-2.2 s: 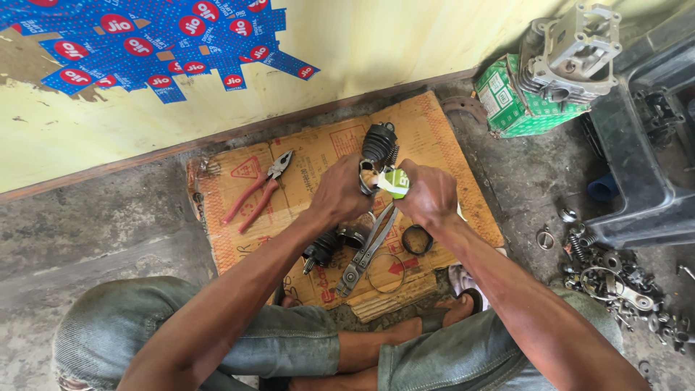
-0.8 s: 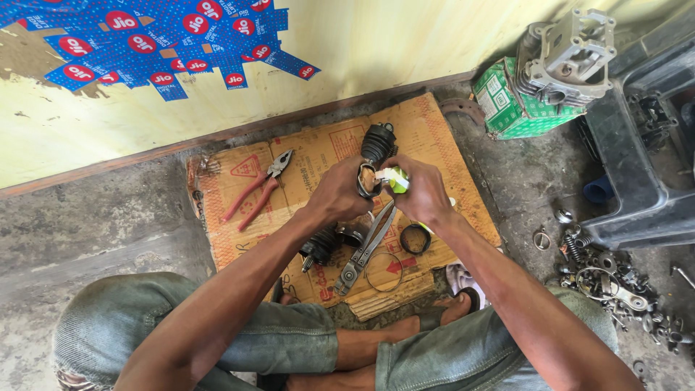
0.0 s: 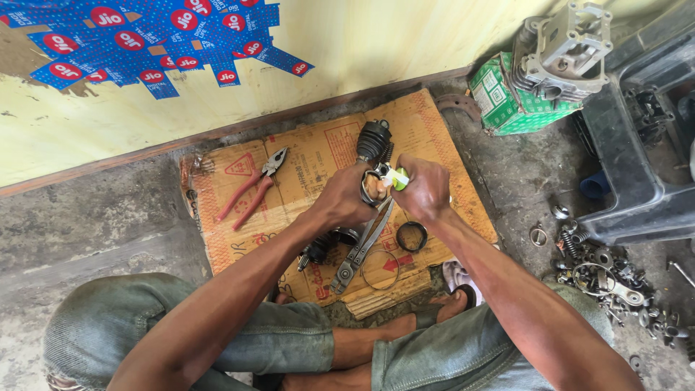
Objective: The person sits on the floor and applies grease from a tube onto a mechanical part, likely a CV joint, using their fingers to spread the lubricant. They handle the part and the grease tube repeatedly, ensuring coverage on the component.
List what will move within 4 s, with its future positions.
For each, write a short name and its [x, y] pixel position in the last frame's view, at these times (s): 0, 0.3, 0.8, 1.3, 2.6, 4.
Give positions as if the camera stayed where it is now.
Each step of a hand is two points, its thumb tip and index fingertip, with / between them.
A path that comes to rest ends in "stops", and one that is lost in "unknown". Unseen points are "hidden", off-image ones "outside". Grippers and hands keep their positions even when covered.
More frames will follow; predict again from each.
metal CV joint cup housing: [372, 187] [369, 179] [360, 170] [344, 168] [351, 168] [337, 172]
green and white grease tube: [399, 179] [400, 175] [393, 177] [433, 195] [429, 201] [402, 193]
left hand: [374, 212]/[374, 182] [376, 203]/[368, 176] [371, 184]/[354, 164] [354, 182]/[343, 159] [353, 180]/[349, 139] [383, 214]/[388, 209]
right hand: [396, 183]/[403, 177] [401, 180]/[405, 169] [398, 186]/[401, 168] [420, 167]/[430, 154] [417, 185]/[417, 161] [370, 209]/[371, 185]

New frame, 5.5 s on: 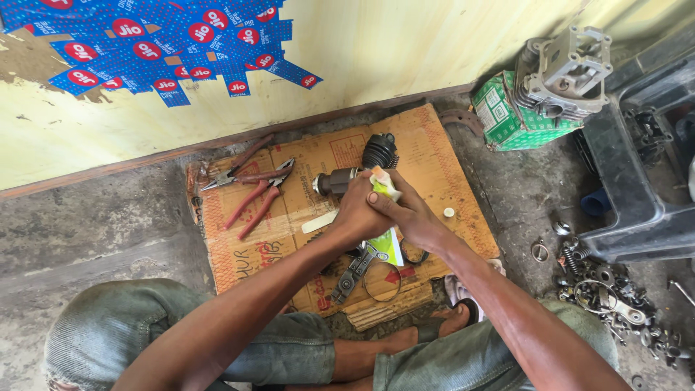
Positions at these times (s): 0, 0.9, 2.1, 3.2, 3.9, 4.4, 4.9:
metal CV joint cup housing: [337, 182] [357, 182] [383, 199] [380, 185] [347, 176] [330, 168] [357, 177]
green and white grease tube: [386, 217] [490, 201] [459, 192] [452, 193] [465, 227] [431, 259] [431, 259]
left hand: [399, 219]/[394, 197] [349, 196]/[350, 176] [370, 222]/[387, 190] [379, 218]/[388, 179] [348, 202]/[355, 177] [346, 186]/[339, 155] [367, 206]/[352, 177]
right hand: [372, 194]/[371, 170] [418, 192]/[419, 180] [420, 185]/[421, 182] [415, 184]/[418, 175] [446, 195]/[452, 163] [432, 202]/[437, 170] [370, 235]/[366, 159]

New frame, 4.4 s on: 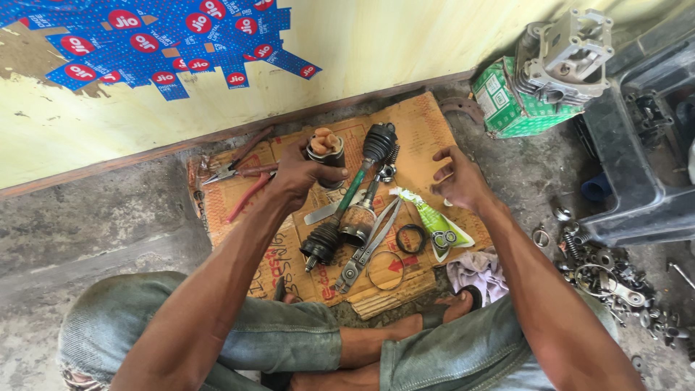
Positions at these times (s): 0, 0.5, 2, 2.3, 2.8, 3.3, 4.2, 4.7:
metal CV joint cup housing: [327, 157] [356, 167] [359, 173] [358, 175] [352, 174] [352, 177] [355, 170] [344, 171]
left hand: [344, 176]/[337, 145] [366, 195]/[350, 167] [364, 204]/[360, 174] [363, 204]/[356, 173] [356, 206]/[350, 175] [349, 207]/[351, 176] [353, 200]/[348, 169] [346, 199]/[342, 169]
right hand: [432, 191]/[436, 159] [370, 224]/[363, 148] [395, 205]/[369, 178] [396, 202]/[363, 160] [397, 199]/[365, 180] [405, 197]/[373, 155] [378, 216]/[356, 166] [393, 204]/[369, 171]

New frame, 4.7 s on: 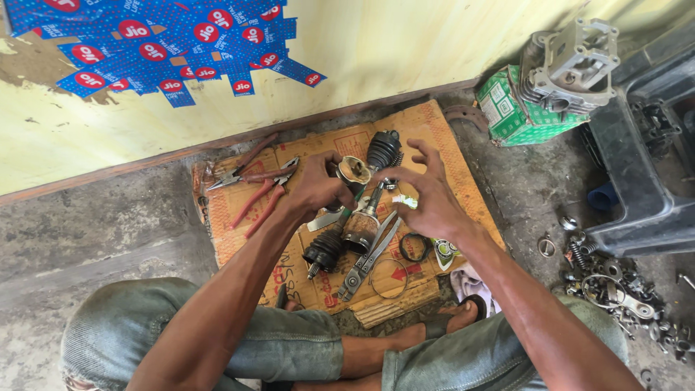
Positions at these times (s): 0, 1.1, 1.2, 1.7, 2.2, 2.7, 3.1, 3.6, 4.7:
metal CV joint cup housing: [351, 175] [354, 176] [356, 176] [346, 186] [364, 183] [351, 175] [358, 169] [360, 173] [352, 181]
left hand: [352, 203]/[349, 173] [358, 202]/[351, 178] [360, 201]/[352, 178] [357, 192]/[355, 186] [366, 209]/[362, 179] [357, 198]/[351, 173] [370, 190]/[346, 164] [358, 186]/[349, 163] [360, 191]/[363, 176]
right hand: [400, 209]/[377, 176] [402, 210]/[374, 180] [409, 204]/[382, 173] [409, 199]/[377, 176] [383, 244]/[365, 163] [392, 219]/[380, 164] [377, 227]/[375, 162] [393, 217]/[379, 157] [384, 218]/[369, 175]

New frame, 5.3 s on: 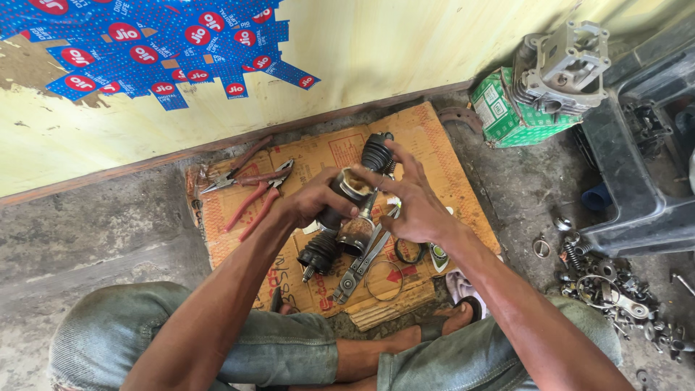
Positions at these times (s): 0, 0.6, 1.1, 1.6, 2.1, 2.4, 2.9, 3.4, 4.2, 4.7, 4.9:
metal CV joint cup housing: [344, 194] [347, 185] [353, 185] [345, 191] [340, 203] [338, 201] [338, 199] [342, 195] [351, 176] [339, 167] [339, 169]
left hand: [352, 213]/[363, 191] [353, 212]/[356, 194] [358, 211]/[356, 189] [351, 211]/[355, 200] [356, 208]/[355, 204] [351, 207]/[349, 205] [353, 208]/[348, 207] [353, 207]/[345, 205] [363, 195]/[347, 181] [351, 190]/[341, 165] [351, 191]/[343, 160]
right hand: [384, 223]/[356, 171] [388, 219]/[358, 180] [383, 221]/[361, 178] [385, 216]/[359, 188] [397, 204]/[362, 190] [401, 201]/[366, 184] [400, 205]/[365, 182] [392, 217]/[365, 171] [372, 231]/[359, 170] [415, 191]/[424, 153] [407, 179]/[427, 136]

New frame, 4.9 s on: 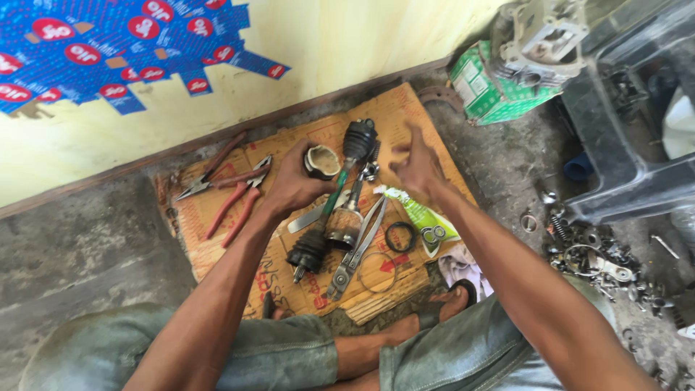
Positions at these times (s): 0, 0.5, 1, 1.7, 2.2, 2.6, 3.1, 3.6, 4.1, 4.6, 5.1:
metal CV joint cup housing: [321, 163] [324, 165] [334, 171] [339, 174] [335, 172] [334, 171] [334, 171] [335, 173] [334, 174] [332, 176] [331, 179]
small metal coil spring: [375, 151] [377, 160] [384, 160] [341, 171] [335, 168] [331, 166] [332, 170] [333, 172] hidden hidden hidden
left hand: [335, 186]/[324, 154] [338, 187]/[328, 154] [349, 191]/[339, 158] [355, 190]/[336, 161] [354, 188]/[333, 161] [353, 192]/[334, 161] [352, 189]/[332, 161] [358, 189]/[335, 161] [352, 190]/[336, 162] [351, 192]/[335, 164] [348, 199]/[337, 168]
right hand: [392, 167]/[408, 121] [379, 158]/[405, 112] [397, 154]/[419, 110] [352, 165]/[362, 133] [351, 179]/[352, 152] [352, 195]/[341, 155] [352, 199]/[339, 163] [349, 204]/[338, 169] [358, 206]/[333, 173] [359, 206]/[331, 177] [367, 197]/[334, 164]

